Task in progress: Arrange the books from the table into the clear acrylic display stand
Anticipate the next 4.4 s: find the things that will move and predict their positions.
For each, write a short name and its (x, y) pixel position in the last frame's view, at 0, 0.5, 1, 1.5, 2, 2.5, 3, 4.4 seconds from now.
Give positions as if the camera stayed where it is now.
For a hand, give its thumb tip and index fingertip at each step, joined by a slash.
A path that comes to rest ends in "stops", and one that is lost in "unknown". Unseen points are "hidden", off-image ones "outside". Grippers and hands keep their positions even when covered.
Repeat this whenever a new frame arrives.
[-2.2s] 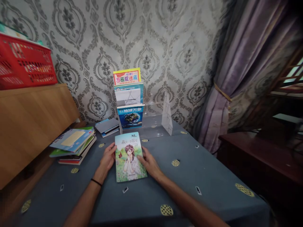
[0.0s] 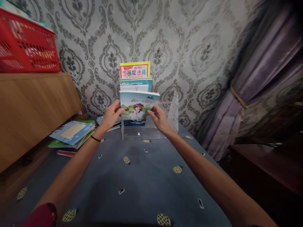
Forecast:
picture book with girl on cover: (137, 106) (136, 109) (136, 109) (136, 111) (135, 113) stops
right hand: (147, 110)/(145, 108) (147, 111)/(147, 113) (146, 111)/(147, 112) (146, 113)/(146, 114) (146, 115)/(146, 110) (145, 117)/(144, 116) (145, 117)/(144, 118) (138, 142)/(134, 140)

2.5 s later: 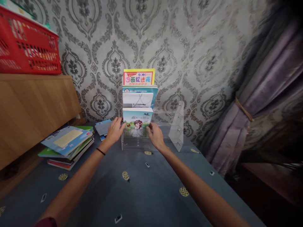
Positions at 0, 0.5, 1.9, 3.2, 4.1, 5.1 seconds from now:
plain grey notebook: (102, 127) (102, 127) (102, 127) (103, 128) (93, 132) (110, 186)
left hand: (125, 123)/(124, 122) (124, 121)/(124, 123) (106, 136)/(106, 134) (107, 134)/(106, 133) (97, 143)/(100, 136) (109, 181)/(106, 190)
right hand: (147, 127)/(146, 125) (147, 127)/(146, 127) (139, 155)/(134, 153) (134, 163)/(130, 165) (134, 163)/(130, 165) (136, 165)/(136, 170)

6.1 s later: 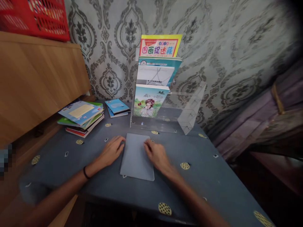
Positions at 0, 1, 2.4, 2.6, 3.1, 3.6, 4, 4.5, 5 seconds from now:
plain grey notebook: (137, 156) (140, 155) (137, 156) (136, 156) (136, 155) (139, 153) (147, 143) (183, 124) (215, 87)
left hand: (122, 144)/(125, 144) (140, 171)/(145, 160) (127, 141)/(132, 138) (128, 140)/(133, 136) (128, 135)/(127, 131) (134, 143)/(136, 134) (143, 136)/(145, 126) (133, 96)/(129, 90) (145, 95)/(142, 91)
right hand: (145, 144)/(142, 145) (145, 149)/(145, 140) (148, 169)/(144, 157) (144, 164)/(141, 153) (144, 164)/(142, 153) (151, 155)/(154, 142) (158, 146)/(153, 141) (194, 130)/(193, 135) (221, 100)/(220, 98)

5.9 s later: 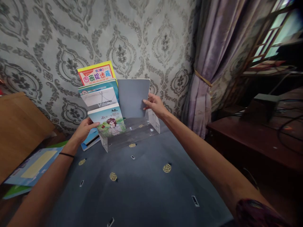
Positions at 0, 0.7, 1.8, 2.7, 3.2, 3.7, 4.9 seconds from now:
plain grey notebook: (133, 98) (133, 101) (132, 104) (118, 105) (114, 105) (122, 109) (148, 91)
left hand: (101, 123)/(100, 117) (101, 122)/(101, 116) (100, 123)/(101, 116) (100, 124)/(101, 115) (100, 123)/(101, 116) (100, 124)/(101, 115) (81, 110)/(86, 113)
right hand: (141, 100)/(140, 97) (143, 102)/(142, 100) (141, 106)/(139, 104) (125, 112)/(124, 112) (122, 116)/(121, 116) (126, 114)/(126, 114) (156, 98)/(156, 99)

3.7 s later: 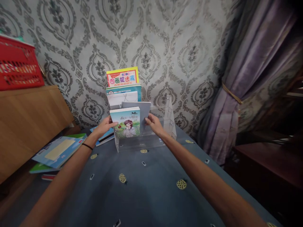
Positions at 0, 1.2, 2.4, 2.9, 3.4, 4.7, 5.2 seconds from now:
plain grey notebook: (141, 113) (173, 99) (141, 57) (128, 75) (126, 81) hidden (121, 82)
left hand: (119, 124)/(120, 115) (106, 108)/(108, 111) (114, 88)/(117, 85) (114, 89)/(117, 87) stops
right hand: (144, 119)/(143, 119) (181, 108)/(179, 109) (150, 64)/(150, 67) (138, 86)/(139, 87) (136, 95)/(140, 96) unknown

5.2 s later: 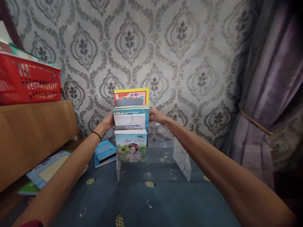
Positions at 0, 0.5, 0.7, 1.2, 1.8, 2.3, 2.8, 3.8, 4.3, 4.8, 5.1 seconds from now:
plain grey notebook: (130, 102) (129, 102) (129, 102) (129, 102) (129, 102) (128, 103) (130, 102) (175, 101) (166, 99) (158, 97) (153, 96)
left hand: (122, 109)/(125, 107) (122, 109)/(126, 107) (121, 108)/(125, 106) (118, 104)/(124, 103) (115, 102)/(122, 102) (117, 103)/(122, 103) (119, 105)/(122, 105) (123, 106)/(127, 104) (125, 108)/(126, 104) stops
right hand: (143, 122)/(145, 121) (143, 123)/(145, 122) (145, 120)/(149, 122) (148, 112)/(146, 111) (149, 108)/(149, 108) (139, 100)/(143, 103) (136, 98)/(143, 101) (199, 83)/(194, 89) unknown

